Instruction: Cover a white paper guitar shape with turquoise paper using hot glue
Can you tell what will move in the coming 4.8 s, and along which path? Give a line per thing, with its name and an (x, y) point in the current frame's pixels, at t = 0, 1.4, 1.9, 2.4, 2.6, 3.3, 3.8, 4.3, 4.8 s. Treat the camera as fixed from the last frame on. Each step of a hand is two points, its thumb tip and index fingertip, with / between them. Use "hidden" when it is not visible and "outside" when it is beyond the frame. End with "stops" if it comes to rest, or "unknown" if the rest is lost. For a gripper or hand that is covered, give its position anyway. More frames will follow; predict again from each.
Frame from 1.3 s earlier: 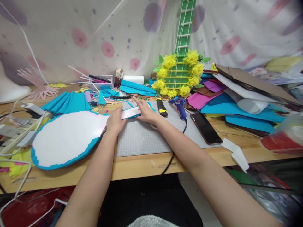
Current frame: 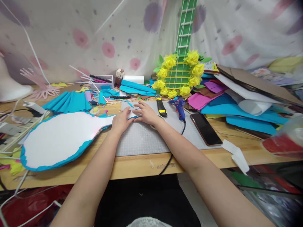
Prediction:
left hand: (133, 119)/(130, 107) (133, 118)/(131, 107) (132, 118)/(129, 105) (132, 116)/(133, 102) (134, 116)/(131, 102) (111, 102)/(112, 111) (110, 114)/(110, 110) (117, 102)/(117, 102) (115, 93)/(115, 90)
right hand: (134, 122)/(132, 112) (137, 117)/(132, 102) (137, 116)/(134, 99) (136, 116)/(134, 98) (140, 110)/(141, 94) (150, 102)/(150, 106) (159, 95)/(159, 99) (153, 103)/(155, 110) (151, 101)/(151, 108)

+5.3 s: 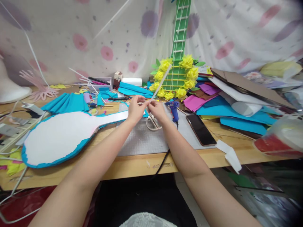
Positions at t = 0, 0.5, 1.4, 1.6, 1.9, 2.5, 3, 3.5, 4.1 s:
white paper guitar shape with turquoise edging: (74, 132) (74, 132) (74, 132) (74, 132) (74, 132) (74, 132) (75, 133) (75, 133) (87, 129)
blue hot glue gun: (174, 108) (174, 108) (172, 107) (172, 107) (171, 107) (177, 107) (180, 102) (167, 106) (173, 104)
long translucent glue stick: (161, 83) (220, 99) (206, 108) (206, 108) (202, 106) (211, 108) (208, 121) (200, 112) (205, 119)
left hand: (147, 102)/(144, 101) (174, 124)/(174, 115) (178, 121)/(179, 114) (178, 121)/(179, 114) (177, 120)/(178, 114) (172, 127)/(177, 122) (107, 120)/(107, 115) (102, 123)/(104, 114) (112, 113)/(112, 106)
right hand: (147, 102)/(147, 106) (191, 97)/(189, 102) (180, 101)/(181, 105) (180, 101)/(181, 105) (177, 100)/(179, 105) (170, 108)/(173, 113) (173, 101)/(174, 105) (161, 106)/(163, 111) (167, 103)/(167, 109)

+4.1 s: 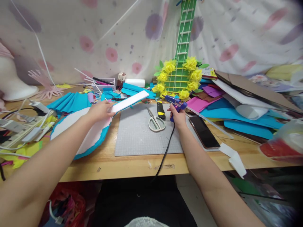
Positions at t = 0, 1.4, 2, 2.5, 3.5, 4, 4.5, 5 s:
blue hot glue gun: (176, 105) (134, 104) (131, 105) (131, 104) (131, 103) (129, 105) (160, 103) (158, 104)
long translucent glue stick: (208, 121) (160, 92) (156, 93) (158, 92) (158, 91) (156, 92) (186, 110) (186, 109)
left hand: (115, 112)/(115, 105) (106, 108)/(105, 110) (106, 109)/(106, 111) (106, 110)/(107, 112) (106, 110)/(107, 112) (103, 110)/(107, 109) (112, 112)/(115, 100) (113, 112)/(116, 99)
right hand: (170, 104)/(170, 110) (128, 106)/(132, 111) (126, 107)/(129, 112) (126, 106)/(131, 112) (126, 106)/(131, 111) (124, 107)/(128, 111) (154, 100)/(155, 107) (152, 103)/(153, 109)

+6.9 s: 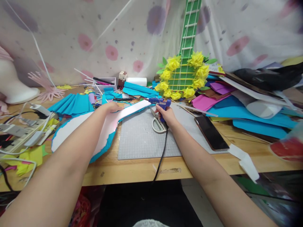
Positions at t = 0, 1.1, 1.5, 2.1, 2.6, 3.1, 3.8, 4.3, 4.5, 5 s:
white paper guitar shape with turquoise edging: (95, 129) (95, 129) (93, 129) (93, 128) (88, 127) (88, 133) (87, 134) stops
blue hot glue gun: (161, 104) (161, 104) (161, 104) (161, 104) (162, 103) (164, 104) (163, 104) (158, 107) (161, 104) (150, 108)
long translucent glue stick: (193, 109) (193, 109) (193, 109) (193, 109) (194, 110) (195, 111) (195, 111) (189, 114) (194, 114) (186, 110)
left hand: (124, 109)/(121, 110) (121, 110)/(115, 111) (120, 103)/(117, 108) (121, 102)/(116, 106) (122, 108)/(117, 107) (136, 110)/(134, 106) (136, 112)/(135, 109) (126, 98)/(125, 100) (114, 96)/(114, 101) (99, 107)/(98, 105)
right hand: (155, 105)/(156, 111) (155, 105)/(156, 111) (155, 105)/(156, 111) (155, 105)/(156, 112) (156, 104)/(156, 110) (158, 103)/(158, 109) (157, 103)/(157, 109) (151, 104)/(151, 108) (155, 104)/(155, 107) (144, 111)/(146, 114)

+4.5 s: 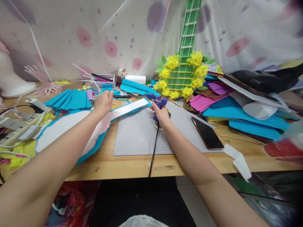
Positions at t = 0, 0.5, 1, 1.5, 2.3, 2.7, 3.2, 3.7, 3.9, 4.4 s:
blue hot glue gun: (158, 102) (147, 106) (129, 117) (126, 119) (126, 118) (126, 117) (132, 115) (130, 115) (127, 116) (126, 117)
long translucent glue stick: (190, 113) (182, 109) (153, 110) (159, 111) (159, 112) (160, 111) (165, 110) (163, 109) (161, 110) (160, 110)
left hand: (112, 92)/(111, 97) (96, 102)/(95, 101) (94, 102)/(100, 110) (96, 114)/(98, 110) (97, 117)/(97, 111) stops
right hand: (152, 102)/(152, 105) (141, 108)/(143, 112) (122, 121)/(129, 124) (121, 124)/(124, 121) (120, 122)/(124, 119) (121, 122)/(125, 119) (126, 119)/(130, 116) (125, 119)/(128, 117) (122, 121)/(125, 118) (121, 121)/(124, 119)

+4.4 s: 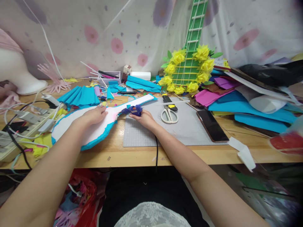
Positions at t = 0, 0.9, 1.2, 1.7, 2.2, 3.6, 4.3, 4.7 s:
blue hot glue gun: (134, 112) (143, 108) (146, 106) (142, 108) (146, 108) (152, 104) (156, 102) (157, 102)
long translucent glue stick: (166, 104) (175, 101) (178, 100) (174, 101) (178, 103) (184, 99) (191, 95) (191, 95)
right hand: (129, 115)/(131, 113) (138, 111)/(141, 110) (141, 110)/(144, 109) (137, 112)/(140, 110) (140, 111)/(143, 110) (146, 107)/(150, 108) (150, 105)/(154, 105) (151, 105)/(154, 105)

